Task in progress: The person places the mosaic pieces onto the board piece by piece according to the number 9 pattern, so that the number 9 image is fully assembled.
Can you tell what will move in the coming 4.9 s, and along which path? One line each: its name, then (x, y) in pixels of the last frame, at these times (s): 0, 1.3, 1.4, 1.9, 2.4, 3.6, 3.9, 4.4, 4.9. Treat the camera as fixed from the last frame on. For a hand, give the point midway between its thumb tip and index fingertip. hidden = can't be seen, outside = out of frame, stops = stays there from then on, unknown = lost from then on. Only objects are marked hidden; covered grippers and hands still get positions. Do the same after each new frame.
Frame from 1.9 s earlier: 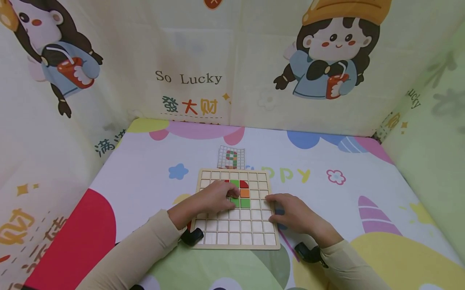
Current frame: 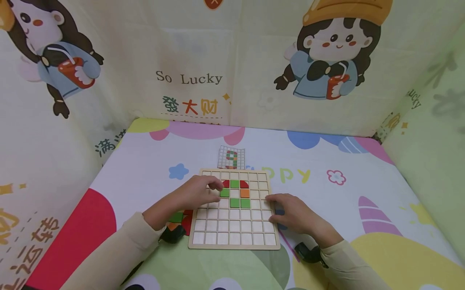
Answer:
red quarter-circle tile: (188, 213) (188, 213) (188, 213) (188, 213) (190, 210) (187, 199) stops
left hand: (221, 196) (195, 199) (194, 200) (192, 204) (192, 207) (189, 201) stops

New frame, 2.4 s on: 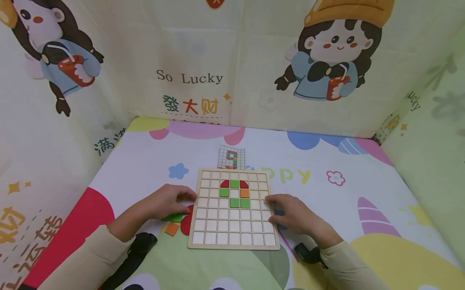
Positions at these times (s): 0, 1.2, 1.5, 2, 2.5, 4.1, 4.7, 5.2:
red quarter-circle tile: (190, 209) (187, 198) (186, 197) (186, 198) (186, 197) (190, 196) (190, 195) (198, 194)
left hand: (192, 207) (189, 201) (188, 199) (186, 200) (185, 201) (190, 199) (190, 197) (198, 198)

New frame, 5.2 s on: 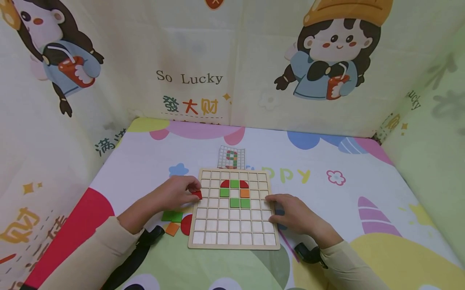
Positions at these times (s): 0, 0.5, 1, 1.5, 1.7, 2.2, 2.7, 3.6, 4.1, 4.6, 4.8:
red quarter-circle tile: (198, 194) (207, 196) (213, 198) (218, 199) (220, 200) (222, 201) (222, 202) stops
left hand: (198, 198) (208, 200) (214, 200) (220, 202) (222, 202) (224, 205) stops

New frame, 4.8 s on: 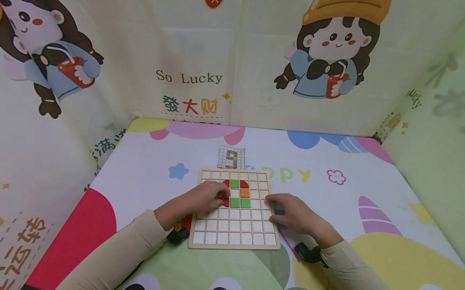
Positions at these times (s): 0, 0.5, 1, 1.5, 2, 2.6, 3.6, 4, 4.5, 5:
left hand: (226, 203) (226, 203) (227, 202) (226, 196) (211, 193) (195, 196) (180, 209) (178, 213) stops

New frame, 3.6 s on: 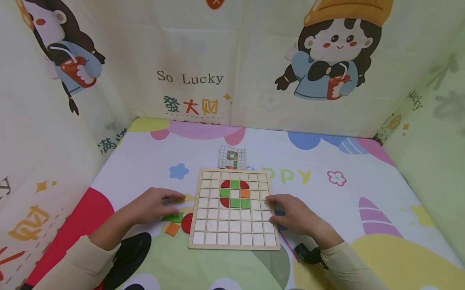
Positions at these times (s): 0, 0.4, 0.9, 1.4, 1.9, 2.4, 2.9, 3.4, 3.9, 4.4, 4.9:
green square tile: (177, 217) (177, 217) (178, 217) (179, 214) (179, 210) (179, 208) (179, 206) (180, 205) (180, 203) (186, 200) (196, 198)
left hand: (181, 209) (179, 213) (179, 215) (179, 215) (178, 212) (179, 210) (179, 209) (179, 208) (180, 206) (185, 202) (196, 200)

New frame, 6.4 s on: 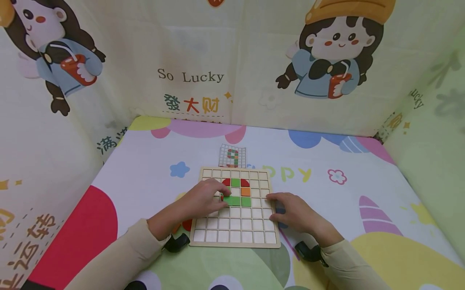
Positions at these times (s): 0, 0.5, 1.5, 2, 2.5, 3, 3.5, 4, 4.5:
green square tile: (229, 201) (236, 203) (245, 208) (245, 210) stops
left hand: (228, 203) (235, 206) (246, 212) stops

